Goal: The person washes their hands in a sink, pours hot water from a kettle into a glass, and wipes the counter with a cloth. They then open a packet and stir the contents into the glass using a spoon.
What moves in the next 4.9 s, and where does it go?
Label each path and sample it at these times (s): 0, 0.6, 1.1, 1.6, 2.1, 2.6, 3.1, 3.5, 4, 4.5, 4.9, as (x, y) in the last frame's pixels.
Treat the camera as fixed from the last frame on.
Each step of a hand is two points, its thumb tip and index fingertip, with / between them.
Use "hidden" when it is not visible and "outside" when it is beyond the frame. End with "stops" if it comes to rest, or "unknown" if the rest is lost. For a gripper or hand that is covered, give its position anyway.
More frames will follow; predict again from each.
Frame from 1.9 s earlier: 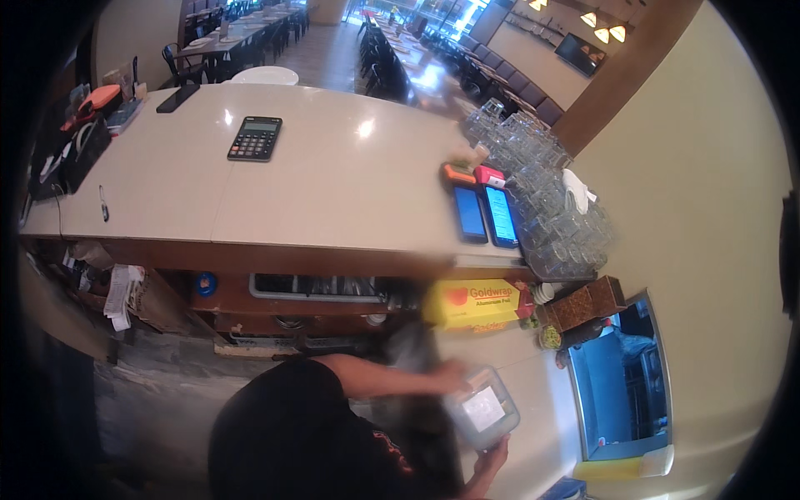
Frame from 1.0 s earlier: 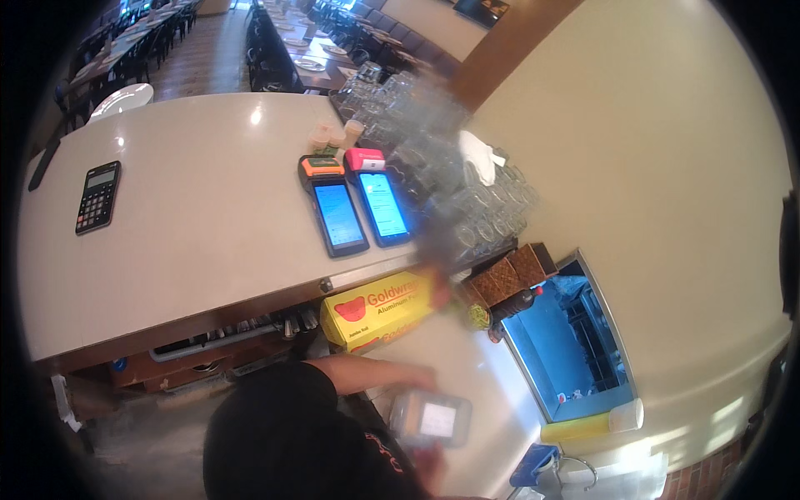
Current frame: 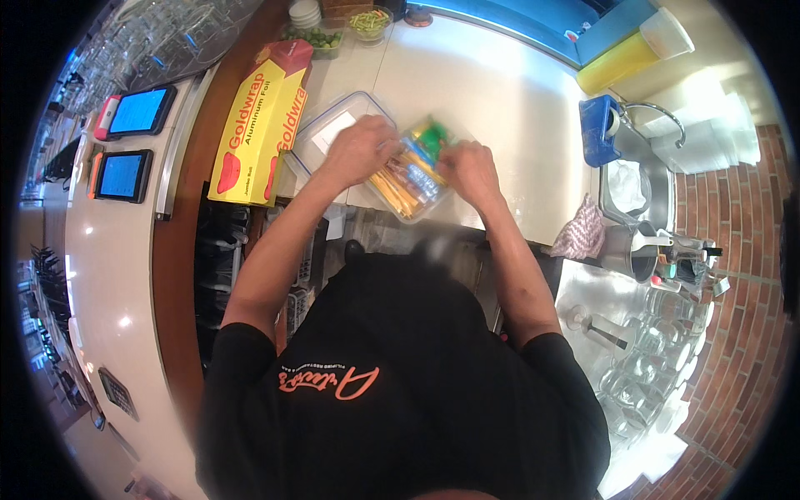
clear plastic container of sachets: (415, 170) (415, 170) (415, 170) (415, 170) (415, 170) (415, 170) (415, 170) (415, 170) (423, 170) (431, 172) (429, 202)
clear container lid with white label: (338, 135) (338, 135) (338, 135) (338, 135) (338, 135) (339, 126) (343, 95) (422, 158) (424, 167) (433, 166) (432, 195)
blue powdered milk packet: (419, 154) (443, 137) (523, 136) (468, 206) (468, 186) (475, 192) (494, 216) (501, 207) (495, 205) (474, 197) (480, 209)
red coffee stick sachet: hidden hidden hidden hidden (451, 152) (472, 142) (521, 173) (523, 157) (497, 150) (505, 151) (496, 164)
green sachets: (432, 136) (432, 136) (432, 136) (445, 150) (447, 125) (440, 131) (440, 131) hidden hidden hidden hidden
left hand: (391, 144)/(390, 136) (429, 123)/(428, 116) (446, 142)/(444, 138) (420, 152)/(420, 143) (430, 139)/(427, 138) (417, 132)/(411, 118) (333, 113)/(324, 103) (374, 141)/(370, 129) (403, 172)/(378, 140) (393, 159)/(388, 149) (376, 208)/(361, 194)
right hand: (448, 163)/(448, 154) (453, 141)/(455, 134) (547, 146)/(542, 141) (460, 170)/(472, 154) (469, 145)/(474, 141) (471, 144)/(472, 136) (502, 170)/(495, 167) (504, 154)/(498, 141) (480, 154)/(482, 141) (487, 143)/(479, 140) (483, 154)/(465, 154)

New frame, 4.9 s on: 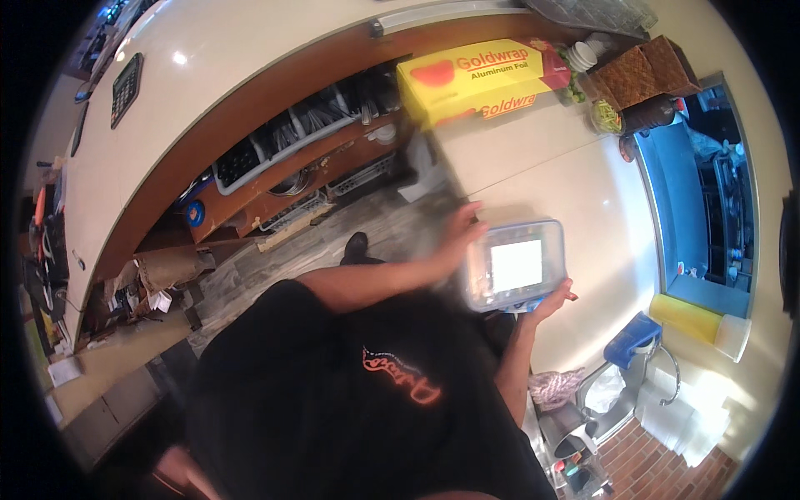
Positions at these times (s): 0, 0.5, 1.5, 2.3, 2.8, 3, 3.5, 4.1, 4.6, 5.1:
clear plastic container of sachets: (512, 267) (355, 221) hidden hidden hidden hidden hidden hidden hidden hidden
clear container lid with white label: (516, 265) (353, 219) hidden hidden hidden hidden hidden hidden hidden hidden
blue powdered milk packet: (525, 307) (385, 263) (394, 359) (381, 327) (432, 421) (465, 457) (530, 477) outside (593, 448) (577, 445)
red coffee stick sachet: (569, 296) (421, 234) hidden (411, 304) (493, 398) (516, 406) (564, 420) (606, 429) (572, 434) (573, 427)
left hand: (481, 228)/(480, 206) (318, 229)/(327, 220) (350, 131)/(356, 126) (407, 264)/(417, 261) (482, 398)/(499, 400) (455, 454)/(465, 456) (559, 465)/(540, 460) (598, 446)/(593, 445) (599, 433)/(576, 453) (581, 443)/(583, 440)
right hand: (569, 281)/(558, 266) (414, 230)/(409, 229) (407, 337)/(411, 330) (408, 302)/(411, 307) (478, 430)/(463, 422) (480, 475)/(469, 465) outside/(506, 499) outside (584, 476)/(592, 474) (556, 463)/(552, 463)

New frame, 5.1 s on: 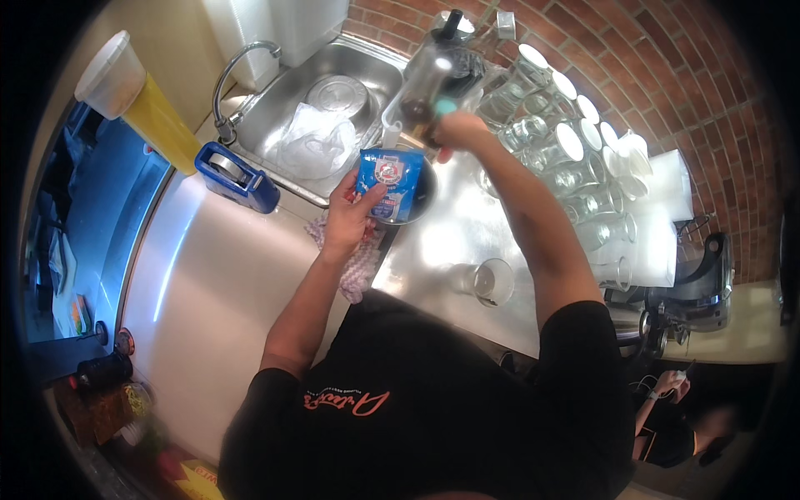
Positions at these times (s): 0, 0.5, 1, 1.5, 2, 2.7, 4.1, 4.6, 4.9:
blue powdered milk packet: (389, 185) (383, 176) (405, 168) (477, 193) (493, 211) (464, 205) (472, 244) (484, 259) (486, 259)
red coffee stick sachet: (366, 227) (367, 226) (387, 217) (442, 224) (458, 206) hidden (433, 282) (453, 236) (453, 239)
black-handled scissors: hidden hidden (513, 171) (515, 222) (519, 241) (516, 206) hidden hidden hidden
left hand: (382, 187)/(379, 175) (379, 177)/(376, 169) (406, 171)/(402, 162) (474, 193)/(472, 179) (490, 215)/(491, 199) (460, 209)/(463, 186) (451, 232)/(453, 215) (477, 261)/(482, 234) (476, 264)/(482, 239)
right hand: (439, 137)/(441, 137) (462, 114)/(460, 113) (510, 182)/(513, 181) (510, 240)/(516, 239) (515, 254)/(517, 259) (514, 226)/(519, 227) (505, 234)/(502, 223) (505, 274)/(509, 264) (507, 278)/(511, 266)

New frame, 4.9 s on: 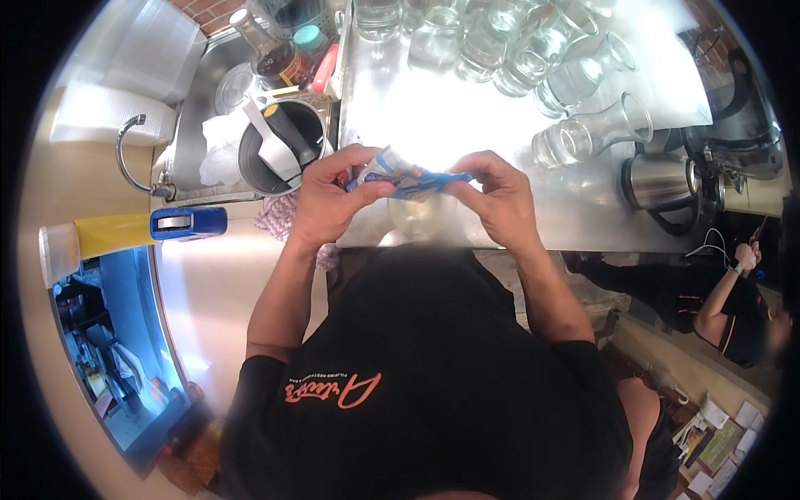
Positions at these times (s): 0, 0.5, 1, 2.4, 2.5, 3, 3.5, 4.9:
blue powdered milk packet: (405, 176) (402, 175) (409, 182) (401, 173) (400, 171) (396, 172) (393, 142) hidden
red coffee stick sachet: (344, 177) (339, 174) hidden hidden hidden (339, 179) (360, 202) (322, 173)
left hand: (390, 190)/(386, 155) (387, 190)/(383, 158) (391, 196)/(388, 165) (388, 186)/(383, 161) (388, 185)/(382, 161) (386, 178)/(381, 150) (373, 140)/(395, 145) (324, 176)/(328, 171)
right hand: (450, 186)/(449, 167) (450, 187)/(451, 169) (458, 193)/(460, 176) (449, 180)/(451, 162) (448, 179)/(450, 161) (446, 180)/(445, 158) (441, 124)/(432, 111) (303, 80)/(314, 74)

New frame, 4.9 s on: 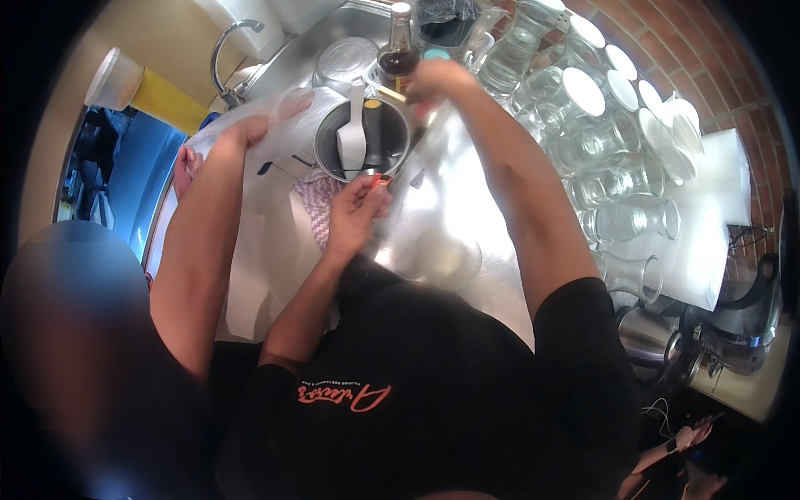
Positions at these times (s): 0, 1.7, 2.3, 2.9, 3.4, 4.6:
red coffee stick sachet: (379, 184) (456, 181) (457, 193) (451, 180) (491, 201) (471, 257)
left hand: (379, 188)/(384, 185) (456, 180)/(456, 193) (459, 191)/(451, 206) (448, 184)/(457, 179) (489, 214)/(507, 193) (423, 195)/(423, 182)
right hand: (404, 94)/(415, 94) (470, 228)/(477, 211) (461, 232)/(467, 217) (483, 239)/(487, 218) (502, 216)/(495, 192) (494, 268)/(490, 256)

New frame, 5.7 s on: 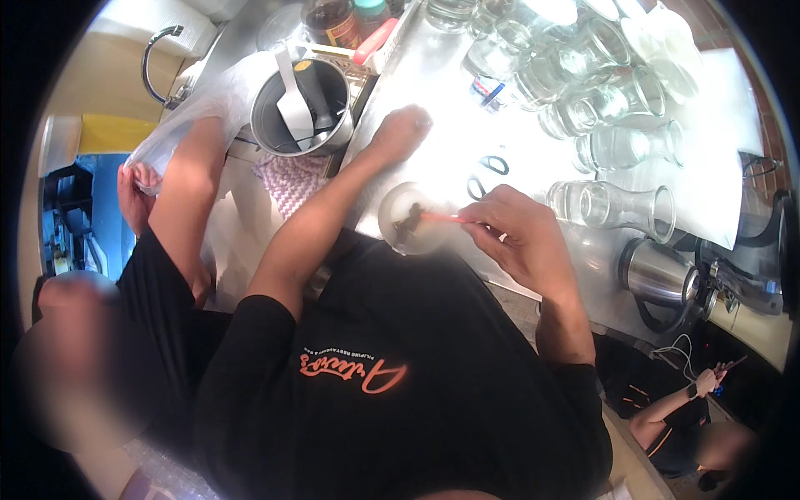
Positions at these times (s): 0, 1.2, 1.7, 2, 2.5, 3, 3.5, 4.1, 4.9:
red coffee stick sachet: (445, 217) (501, 187) (519, 333) (411, 412) (452, 374) (480, 345) (505, 263) (505, 168) hidden
left hand: (425, 127)/(427, 119) (394, 140)/(392, 131) (371, 280)/(365, 276) (386, 329)/(380, 327) (410, 373)/(407, 369) (361, 280)/(361, 279) (419, 272)/(414, 271) (473, 286)/(472, 267) (506, 257)/(507, 237)
right hand: (475, 226)/(470, 212) (528, 197)/(517, 168) (525, 334)/(508, 331) (420, 414)/(401, 405) (417, 449)/(404, 451) (482, 357)/(477, 351) (507, 273)/(503, 266) (513, 159)/(512, 157) (508, 235)/(504, 232)

